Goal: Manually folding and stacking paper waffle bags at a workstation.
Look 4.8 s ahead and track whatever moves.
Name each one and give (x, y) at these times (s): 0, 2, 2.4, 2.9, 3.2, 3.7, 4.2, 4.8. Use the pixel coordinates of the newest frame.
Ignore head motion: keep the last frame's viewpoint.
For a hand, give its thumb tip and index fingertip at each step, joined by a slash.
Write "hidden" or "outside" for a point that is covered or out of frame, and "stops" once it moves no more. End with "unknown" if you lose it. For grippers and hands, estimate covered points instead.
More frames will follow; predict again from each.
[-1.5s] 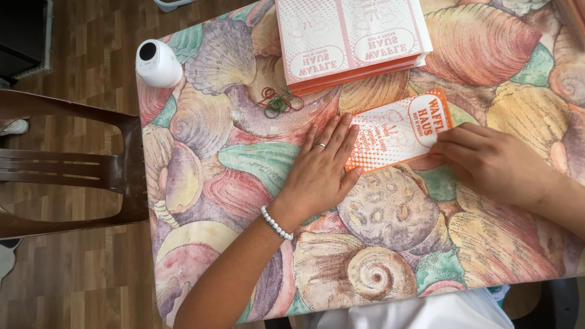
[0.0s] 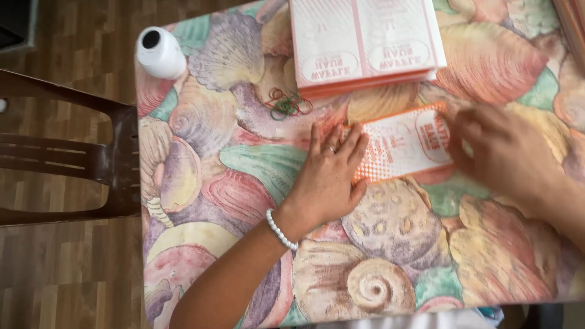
folded orange and white waffle bag: (402, 143) hidden outside stops
left hand: (370, 182)/(367, 135) (339, 81)/(334, 55) (332, 77)/(333, 73) (323, 71)/(290, 50) (325, 93)/(315, 80) (321, 73)/(318, 71) (319, 65)/(318, 61) (321, 63)/(319, 59)

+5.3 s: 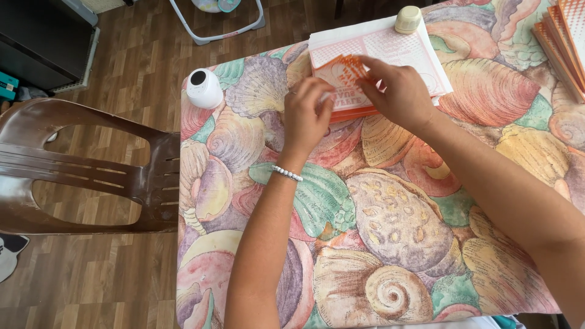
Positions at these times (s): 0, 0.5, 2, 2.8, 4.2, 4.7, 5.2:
bunch of printed waffle bag sheets: (378, 62) (362, 89) (395, 108) (398, 104) stops
left hand: (332, 93)/(331, 87) (294, 71)/(298, 64) (329, 119)/(325, 107) (327, 119)/(331, 121) (332, 123)/(333, 127) (334, 123)/(334, 131) (336, 124)/(341, 122)
right hand: (362, 82)/(360, 60) (354, 112)/(350, 78) (430, 115)/(461, 72) (439, 108)/(460, 71) (438, 113)/(454, 84) (437, 114)/(453, 90) (434, 117)/(448, 96)

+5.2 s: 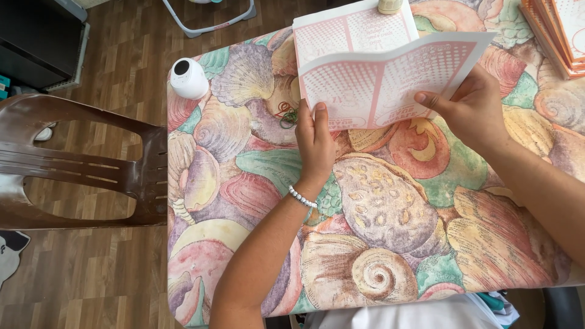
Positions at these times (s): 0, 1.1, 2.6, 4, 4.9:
bunch of printed waffle bag sheets: (384, 86) (382, 78) (405, 187) stops
left hand: (319, 105)/(325, 104) (326, 107)/(325, 101) (333, 151)/(338, 142) (339, 155)/(332, 171) (341, 159)/(341, 157)
right hand: (419, 95)/(432, 74) (421, 90)/(454, 42) (372, 142)/(369, 140) (394, 156)/(375, 150) (391, 154)/(355, 148)

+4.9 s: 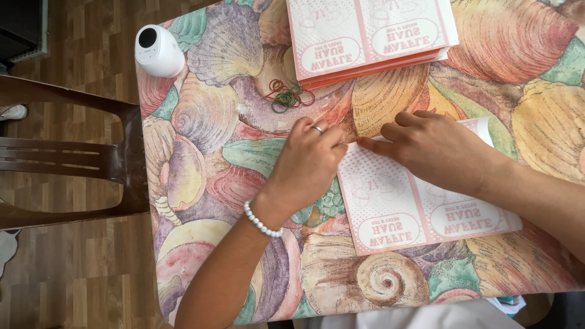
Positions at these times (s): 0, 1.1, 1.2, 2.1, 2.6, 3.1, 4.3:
left hand: (343, 155)/(344, 152) (361, 169)/(379, 139) (365, 167)/(387, 137) (384, 163)/(393, 141) (391, 159)/(418, 128) (393, 157)/(421, 130) (426, 158)/(419, 132)
right hand: (402, 148)/(360, 141) (432, 141)/(418, 134) (434, 141)/(415, 135) (461, 134)/(433, 127) (476, 131)/(457, 125) (474, 129)/(464, 123) (496, 116)/(485, 107)

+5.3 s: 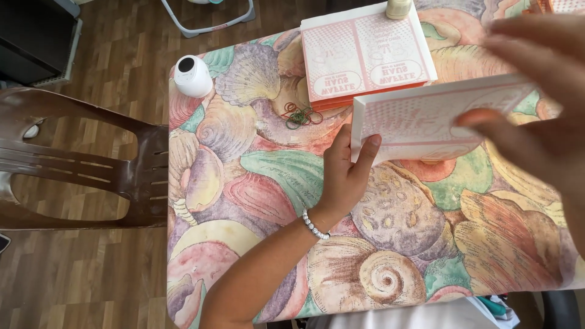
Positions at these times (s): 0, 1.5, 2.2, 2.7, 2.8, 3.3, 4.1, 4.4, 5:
bunch of printed waffle bag sheets: (430, 121) (399, 189) (400, 191) (399, 192) (399, 193) (401, 192) (404, 194) stops
left hand: (375, 138)/(374, 133) (348, 181)/(338, 145) (349, 181)/(339, 148) (348, 180)/(339, 150) (348, 180)/(339, 149) (348, 179)/(338, 147) (356, 182)/(359, 141) (359, 183)/(361, 142) (363, 167)/(369, 155)
right hand: (462, 123)/(489, 35) (341, 141)/(339, 137) (363, 148)/(362, 151) (364, 152)/(366, 154) (362, 151)/(363, 154) (363, 149)/(362, 153) (405, 151)/(381, 143) (399, 152)/(380, 146) (430, 148)/(411, 142)

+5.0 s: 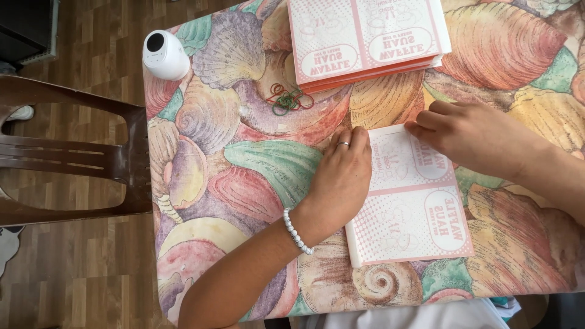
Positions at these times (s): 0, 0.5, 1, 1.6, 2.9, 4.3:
bunch of printed waffle bag sheets: (406, 189) (409, 190) (408, 191) (422, 173) (430, 160) (380, 163)
left hand: (357, 160)/(365, 144) (360, 156)/(382, 129) (360, 157)/(381, 132) (370, 136)/(359, 134) (365, 128)/(359, 108) (323, 136)/(328, 119)
right hand: (437, 135)/(415, 128) (429, 135)/(402, 129) (470, 124)/(465, 127) (445, 162)/(430, 106) (499, 163)/(471, 113) (423, 152)/(455, 103)

